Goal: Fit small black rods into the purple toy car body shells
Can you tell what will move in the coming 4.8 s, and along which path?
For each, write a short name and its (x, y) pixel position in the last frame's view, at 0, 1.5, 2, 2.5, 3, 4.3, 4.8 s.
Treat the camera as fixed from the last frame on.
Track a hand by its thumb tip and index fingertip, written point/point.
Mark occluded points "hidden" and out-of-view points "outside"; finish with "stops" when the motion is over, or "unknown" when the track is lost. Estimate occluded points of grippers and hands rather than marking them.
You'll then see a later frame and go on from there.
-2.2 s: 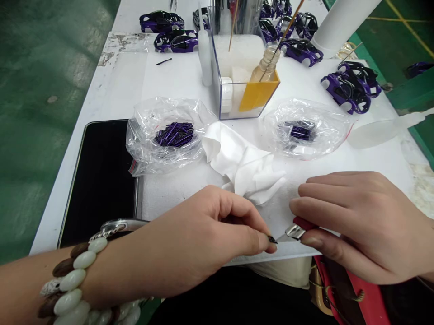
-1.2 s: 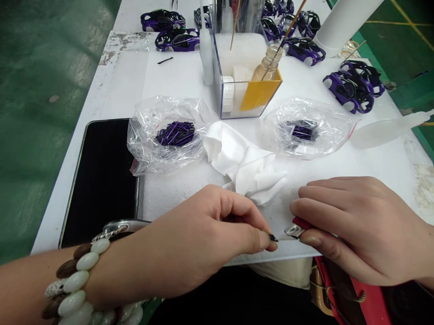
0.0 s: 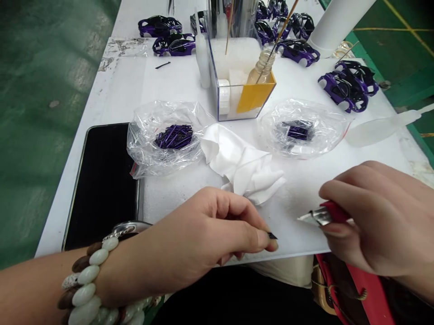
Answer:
red utility knife: (334, 213) (306, 233) (300, 234) (318, 239) (313, 230) (302, 228) (295, 234)
small black rod: (269, 235) (260, 235) (261, 235) (263, 236) (262, 235) (257, 229) (260, 231)
left hand: (279, 241)/(269, 254) (276, 239)/(268, 262) (264, 235)/(268, 261) (259, 235)/(271, 253) (258, 233)/(271, 255) (266, 229)/(267, 248) (266, 234)/(272, 257)
right hand: (309, 223)/(311, 207) (298, 236)/(316, 249) (300, 241)/(321, 259) (314, 235)/(332, 267) (307, 235)/(318, 243) (295, 236)/(318, 253) (293, 237)/(313, 260)

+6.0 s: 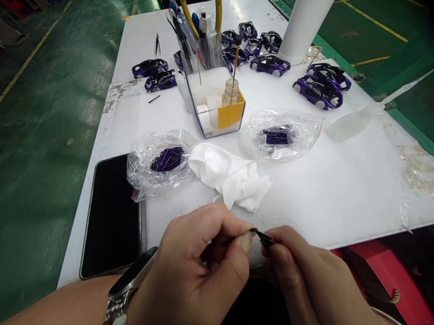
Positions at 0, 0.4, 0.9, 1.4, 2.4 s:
red utility knife: (270, 243) (260, 242) (257, 244) (308, 273) (277, 240)
left hand: (241, 233)/(252, 251) (230, 232)/(244, 250) (238, 235)/(251, 249) (239, 228)/(246, 247) (249, 248)/(253, 267)
right hand: (268, 246)/(268, 264) (257, 249)/(248, 260) (251, 248)/(239, 274) (308, 263)/(281, 277) (279, 247)/(285, 246)

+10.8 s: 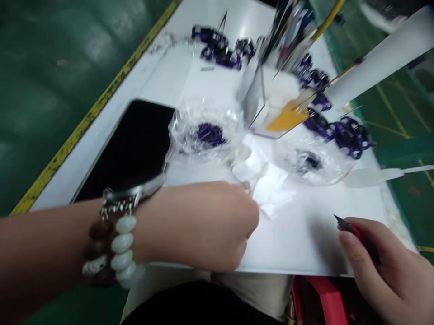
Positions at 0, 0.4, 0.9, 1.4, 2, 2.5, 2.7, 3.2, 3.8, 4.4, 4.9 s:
red utility knife: (357, 235) (342, 164) (340, 162) (433, 236) (407, 270) (406, 265) (368, 254) (314, 258) (309, 252) (305, 248) (312, 251)
small black rod: hidden hidden hidden (342, 195) (320, 236) (312, 237) (303, 237) (279, 243) (278, 244) (275, 234) (275, 239)
left hand: (236, 227)/(221, 244) (224, 192)/(219, 210) (246, 197)/(239, 211) (334, 220)/(296, 230) (364, 251)/(299, 236) (311, 243)/(307, 254) (318, 246)/(300, 251) (289, 247)/(277, 254) (285, 249)/(281, 254) (283, 245)/(275, 246) (280, 247)/(272, 249)
right hand: (334, 235)/(335, 230) (326, 162)/(320, 173) (320, 159)/(316, 167) (350, 197)/(353, 202) (313, 235)/(316, 239) (325, 230)/(314, 249) (323, 238)/(316, 246) (312, 259)/(314, 265) (313, 260)/(307, 256) (294, 251)/(302, 248) (310, 260)/(306, 250)

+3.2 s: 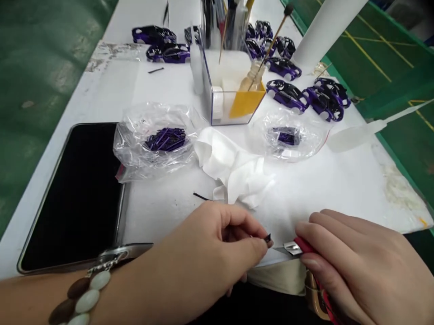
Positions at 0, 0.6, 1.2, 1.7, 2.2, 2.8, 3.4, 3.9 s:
red utility knife: (304, 246) (299, 241) (295, 237) (301, 239) (296, 241) (295, 241) (294, 245) (289, 251)
small black rod: (264, 239) (264, 241) (256, 233) (259, 237) (263, 247) (264, 247) (264, 250) (264, 256)
left hand: (273, 243)/(267, 251) (269, 247)/(270, 251) (263, 244)/(258, 246) (263, 245)/(258, 248) (263, 255)/(266, 276) (257, 255)/(264, 278) (265, 249)/(265, 269) (256, 253)/(263, 276)
right hand: (300, 251)/(307, 253) (299, 253)/(300, 243) (283, 243)/(293, 236) (299, 250)/(296, 239) (291, 239)/(310, 256) (291, 242)/(305, 252) (287, 245)/(305, 257) (287, 248)/(313, 265)

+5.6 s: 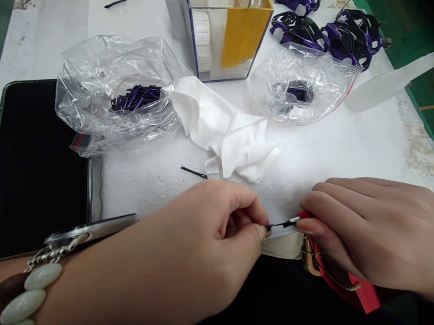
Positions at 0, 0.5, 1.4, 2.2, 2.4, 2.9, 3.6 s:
red utility knife: (304, 218) (303, 218) (308, 229) (304, 230) (302, 229) (330, 209) (314, 206)
small black rod: (266, 227) (267, 213) (265, 207) (263, 207) (261, 204) (261, 204) (257, 214)
left hand: (263, 225)/(263, 252) (269, 213)/(269, 232) (267, 210)/(270, 231) (265, 212)/(267, 226) (267, 209)/(268, 224) (265, 204)/(263, 217) (249, 216)/(255, 238)
right hand: (299, 218)/(318, 228) (301, 223)/(306, 238) (296, 241)/(289, 242) (296, 246)/(302, 265) (310, 232)/(278, 250) (329, 220)/(303, 210) (316, 217)/(282, 206)

